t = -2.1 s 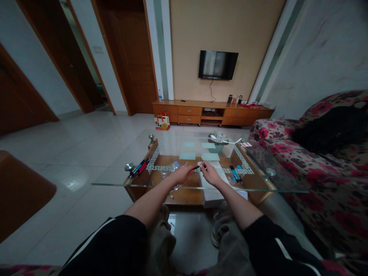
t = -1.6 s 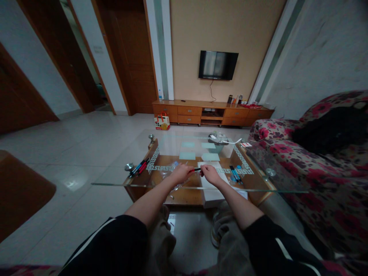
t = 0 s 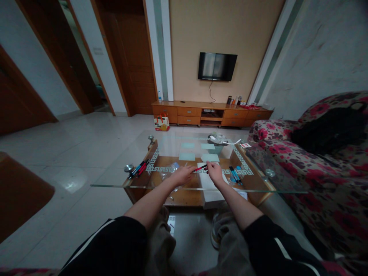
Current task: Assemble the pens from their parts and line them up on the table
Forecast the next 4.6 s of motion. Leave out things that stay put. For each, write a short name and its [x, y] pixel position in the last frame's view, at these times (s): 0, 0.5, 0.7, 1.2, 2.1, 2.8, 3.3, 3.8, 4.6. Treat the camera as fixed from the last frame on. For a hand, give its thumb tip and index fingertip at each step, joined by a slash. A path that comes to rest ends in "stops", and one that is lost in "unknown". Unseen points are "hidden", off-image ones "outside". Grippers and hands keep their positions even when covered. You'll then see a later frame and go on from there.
red pen with black grip: [200, 169] [201, 172] [200, 171] [231, 161] hidden hidden [238, 174] stops
red pen barrel: [141, 169] [141, 169] [141, 169] [141, 169] hidden hidden [178, 162] [190, 172] [188, 170]
black pen grip sleeve: hidden hidden hidden hidden hidden hidden [183, 161] [196, 172] [195, 170]
left hand: [192, 177]/[198, 169] [196, 182]/[197, 178] [196, 182]/[197, 178] [189, 177]/[190, 173] [147, 170]/[145, 168] [148, 167]/[146, 167] [174, 165]/[177, 163] [192, 172]/[192, 171] [189, 171]/[191, 170]
right hand: [208, 161]/[205, 169] [207, 162]/[207, 168] [200, 168]/[202, 168] [231, 163]/[232, 160] [239, 171]/[239, 172] [232, 165]/[230, 165] [207, 165]/[205, 167] [200, 165]/[199, 172] [197, 165]/[197, 174]

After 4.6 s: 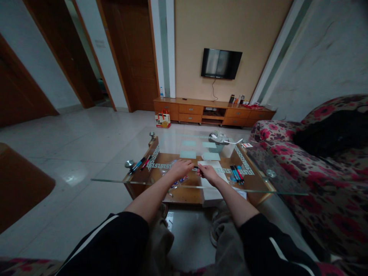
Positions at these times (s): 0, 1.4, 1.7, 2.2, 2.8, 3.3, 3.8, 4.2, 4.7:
right hand: [198, 164]/[198, 172] [200, 165]/[200, 173] [199, 167]/[199, 172] [199, 168]/[199, 169] [200, 172]/[201, 172] [199, 174]/[198, 173] [198, 167]/[199, 167] [195, 168]/[196, 172] [195, 168]/[195, 172]

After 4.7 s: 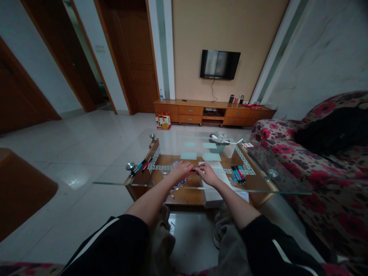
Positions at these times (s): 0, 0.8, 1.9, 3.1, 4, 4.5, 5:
black pen grip sleeve: [195, 169] [195, 169] [207, 164] [202, 172] hidden hidden hidden
right hand: [196, 169]/[196, 173] [197, 170]/[197, 171] [207, 163]/[208, 165] [203, 175]/[200, 170] [199, 167]/[197, 166] [196, 170]/[196, 171] [196, 170]/[197, 171]

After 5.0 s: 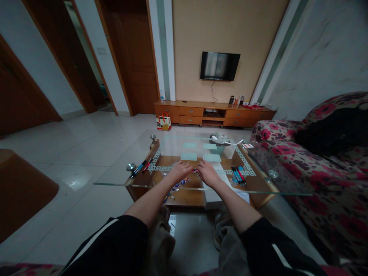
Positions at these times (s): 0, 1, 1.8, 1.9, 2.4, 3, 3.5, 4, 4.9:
right hand: [196, 171]/[197, 172] [198, 169]/[198, 169] [198, 171]/[199, 168] [199, 171]/[198, 168] [198, 170]/[199, 170] [198, 171]/[198, 168] [200, 171]/[199, 169] [200, 163]/[201, 165] [204, 161]/[204, 164]

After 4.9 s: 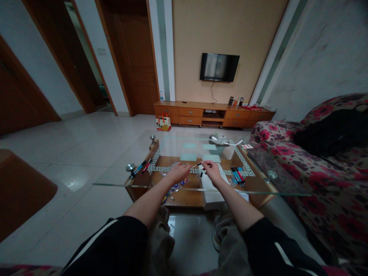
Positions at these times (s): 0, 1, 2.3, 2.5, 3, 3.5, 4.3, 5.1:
short black pen section: [200, 164] [203, 163] [204, 173] stops
right hand: [203, 161]/[203, 165] [205, 161]/[205, 164] [206, 176]/[203, 173] [206, 176]/[203, 173] [206, 177]/[203, 173] [205, 174]/[205, 166] [201, 163]/[202, 161] [209, 164]/[210, 166]

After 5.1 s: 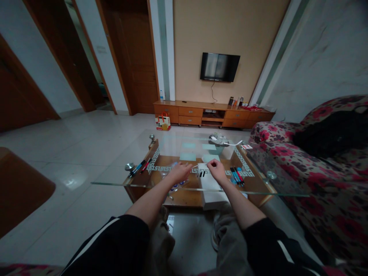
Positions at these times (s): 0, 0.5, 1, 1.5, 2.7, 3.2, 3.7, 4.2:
thin ink refill: hidden hidden hidden hidden [196, 167] [200, 170] [197, 179] [200, 178]
right hand: [209, 164]/[210, 166] [210, 169]/[210, 170] [209, 175]/[207, 174] [208, 175]/[205, 173] [203, 167]/[201, 166] [207, 167]/[206, 170] [207, 178]/[208, 178] [210, 179]/[209, 178]

